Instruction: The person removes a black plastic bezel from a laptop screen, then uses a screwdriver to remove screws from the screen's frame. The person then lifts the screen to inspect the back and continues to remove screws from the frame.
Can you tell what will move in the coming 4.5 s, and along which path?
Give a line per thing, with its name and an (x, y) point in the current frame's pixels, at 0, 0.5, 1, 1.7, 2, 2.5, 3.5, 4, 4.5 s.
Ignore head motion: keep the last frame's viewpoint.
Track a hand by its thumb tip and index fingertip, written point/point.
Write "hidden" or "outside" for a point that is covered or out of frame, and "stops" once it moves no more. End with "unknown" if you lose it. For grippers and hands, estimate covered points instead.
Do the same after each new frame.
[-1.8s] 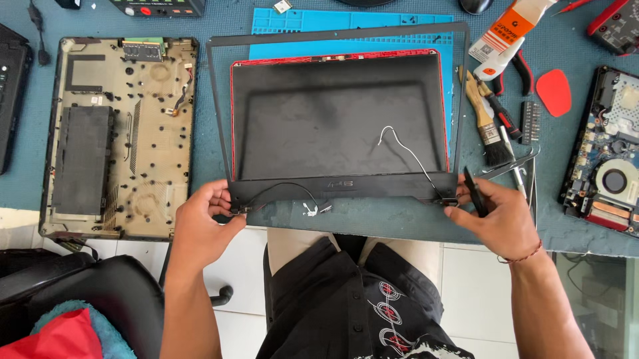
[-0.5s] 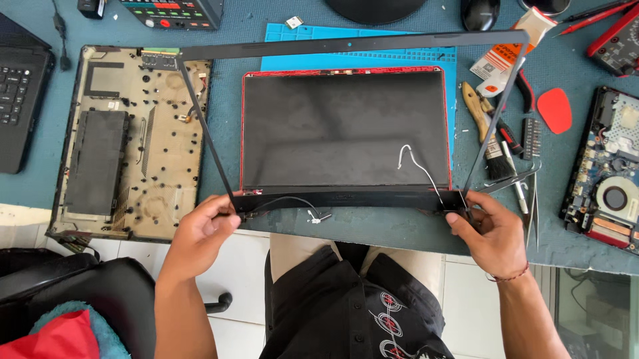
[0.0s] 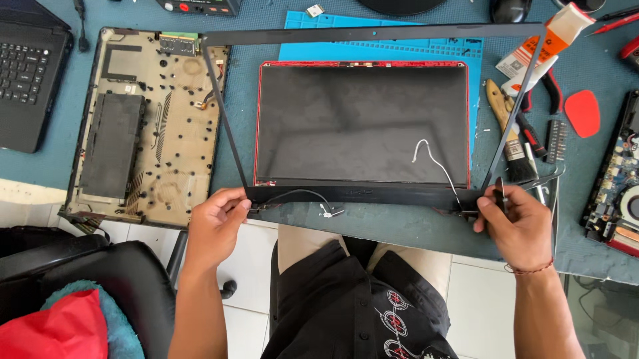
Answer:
black ASUS screen bezel: (363, 195) (360, 190) (363, 190) (364, 189) (365, 188) (362, 189) (362, 187) (339, 192) (363, 193)
black-handled pry tool: (499, 195) (500, 196) (499, 194) (497, 190) (500, 187) (498, 198) (489, 165) (482, 178) (482, 178)
right hand: (483, 199)/(485, 198) (481, 201)/(483, 200) (482, 207)/(485, 207) (482, 204)/(478, 191) (485, 199)/(484, 193) (485, 208)/(479, 188) (484, 172)/(498, 183) (344, 182)/(343, 173) (276, 192)/(272, 181)

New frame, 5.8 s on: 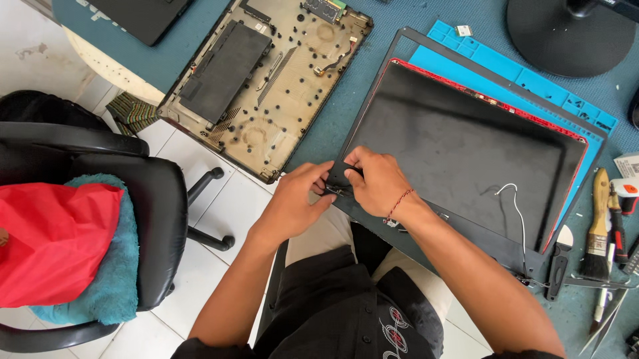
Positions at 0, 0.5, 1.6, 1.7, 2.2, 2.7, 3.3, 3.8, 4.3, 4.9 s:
black ASUS screen bezel: (434, 221) (434, 219) (432, 216) (431, 216) (432, 214) (430, 214) (430, 212) (429, 211) (430, 214) (423, 215)
left hand: (328, 198)/(334, 165) (328, 192)/(331, 163) (330, 192)/(337, 168) (327, 193)/(338, 170) (332, 193)/(335, 167) (327, 192)/(331, 164) (325, 191)/(335, 161) (322, 182)/(336, 174) (331, 189)/(335, 179) (330, 187)/(333, 184)
right hand: (348, 174)/(349, 167) (347, 172)/(347, 165) (470, 172)/(479, 160) (511, 191)/(522, 187) (441, 241)/(446, 209) (441, 236)/(441, 214) (445, 234)/(444, 212) (443, 233)/(443, 213) (334, 193)/(338, 186) (335, 193)/(334, 192)

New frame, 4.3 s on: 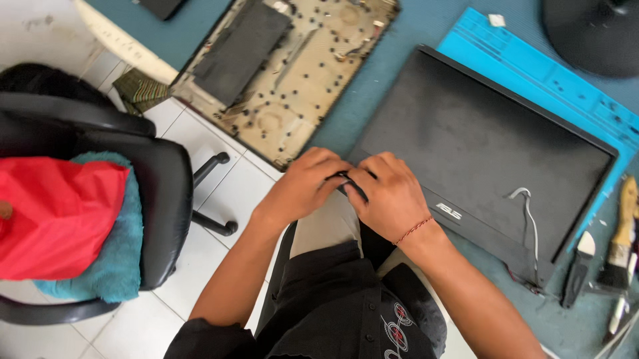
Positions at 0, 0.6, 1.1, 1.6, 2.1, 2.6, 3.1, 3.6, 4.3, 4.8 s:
black ASUS screen bezel: (447, 211) (440, 212) (443, 213) (473, 213) (482, 222) (461, 209) (460, 212) (454, 210) (469, 214) (473, 201)
left hand: (344, 179)/(350, 169) (343, 177)/(346, 175) (342, 182)/(350, 180) (347, 177)/(354, 171) (355, 171)/(355, 148) (360, 157)/(364, 143) (393, 170)/(373, 132) (514, 277)/(542, 254) (528, 270)/(541, 266) (544, 251)/(591, 241)
right hand: (347, 184)/(352, 177) (349, 184)/(348, 183) (348, 189)/(349, 191) (386, 189)/(383, 164) (391, 192)/(392, 165) (552, 197)/(580, 187) (551, 256)/(569, 248) (565, 274)/(559, 267) (566, 279)/(565, 273) (571, 255)/(574, 244)

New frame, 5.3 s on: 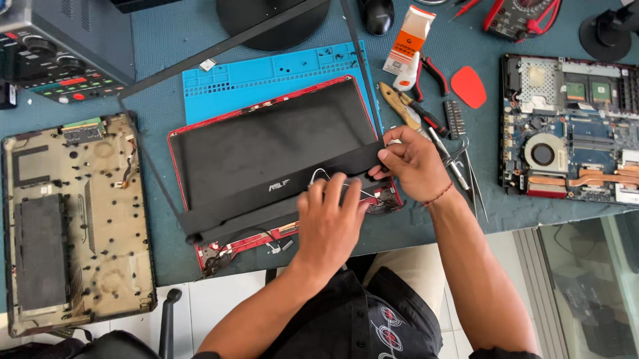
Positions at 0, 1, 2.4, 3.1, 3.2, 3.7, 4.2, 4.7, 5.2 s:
black ASUS screen bezel: (280, 185) (260, 169) (164, 249) (116, 231) (119, 228) (112, 227) stops
left hand: (365, 206)/(357, 183) (156, 210)/(135, 192) (102, 348)/(101, 342) (103, 335)/(100, 337) (103, 332)/(100, 336) (111, 316)/(96, 323) (159, 300)/(155, 300) (185, 265)/(178, 255) (194, 275)/(193, 264)
right hand: (382, 154)/(381, 144) (364, 128)/(368, 115) (240, 154)/(231, 126) (137, 124)/(125, 117) (140, 122)/(130, 116) (146, 129)/(136, 114) (301, 149)/(293, 129) (387, 159)/(396, 143) (291, 180)/(286, 160)

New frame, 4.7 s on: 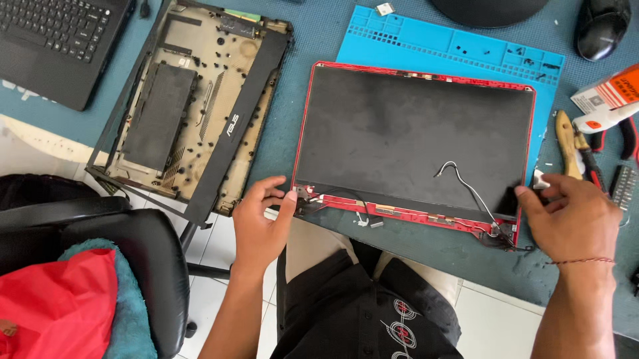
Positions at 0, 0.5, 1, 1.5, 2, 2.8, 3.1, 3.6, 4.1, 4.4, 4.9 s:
laptop screen with red frame: (412, 150) (412, 150) (412, 150) (412, 150) (413, 147) (412, 143) (416, 134) (420, 128) stops
thin white antenna wire: (467, 186) (467, 186) (467, 186) (467, 186) (467, 186) (467, 186) (467, 186) (467, 186) (472, 179) stops
left hand: (292, 194)/(285, 181) (298, 208)/(298, 196) (293, 221)/(290, 205) (286, 203)/(287, 191) (299, 194)/(300, 181) (315, 148)/(300, 132) (319, 135)/(305, 114) (336, 132)/(310, 109) (447, 225)/(449, 209) (441, 214)/(443, 201) (442, 211)/(437, 213)
right hand: (522, 192)/(541, 181) (431, 165)/(437, 143) (457, 168)/(469, 147) (526, 202)/(543, 196) (518, 194)/(549, 183) (481, 189)/(523, 185) (481, 187)/(523, 184) (497, 188)/(530, 178) (486, 223)/(498, 212) (493, 220)/(497, 219) (489, 223)/(494, 222)

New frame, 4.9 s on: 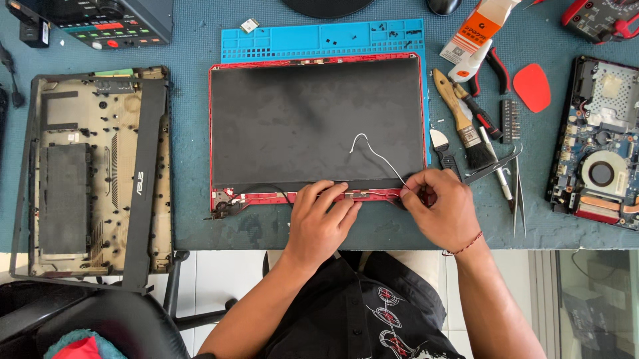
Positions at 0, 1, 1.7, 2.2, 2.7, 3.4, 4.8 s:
thin white antenna wire: (379, 156) (365, 171) (434, 137) (376, 190) (379, 210) hidden (345, 204)
left hand: (356, 200)/(351, 203) (356, 200)/(339, 201) (357, 201)/(340, 197) (371, 216)/(346, 183) (371, 225)/(372, 214) (400, 219)/(404, 203) (416, 211)/(418, 208)
right hand: (405, 194)/(408, 191) (383, 196)/(395, 192) (421, 177)/(423, 172) (410, 203)/(402, 196) (436, 190)/(431, 175) (420, 210)/(422, 205) (425, 204)/(421, 207)

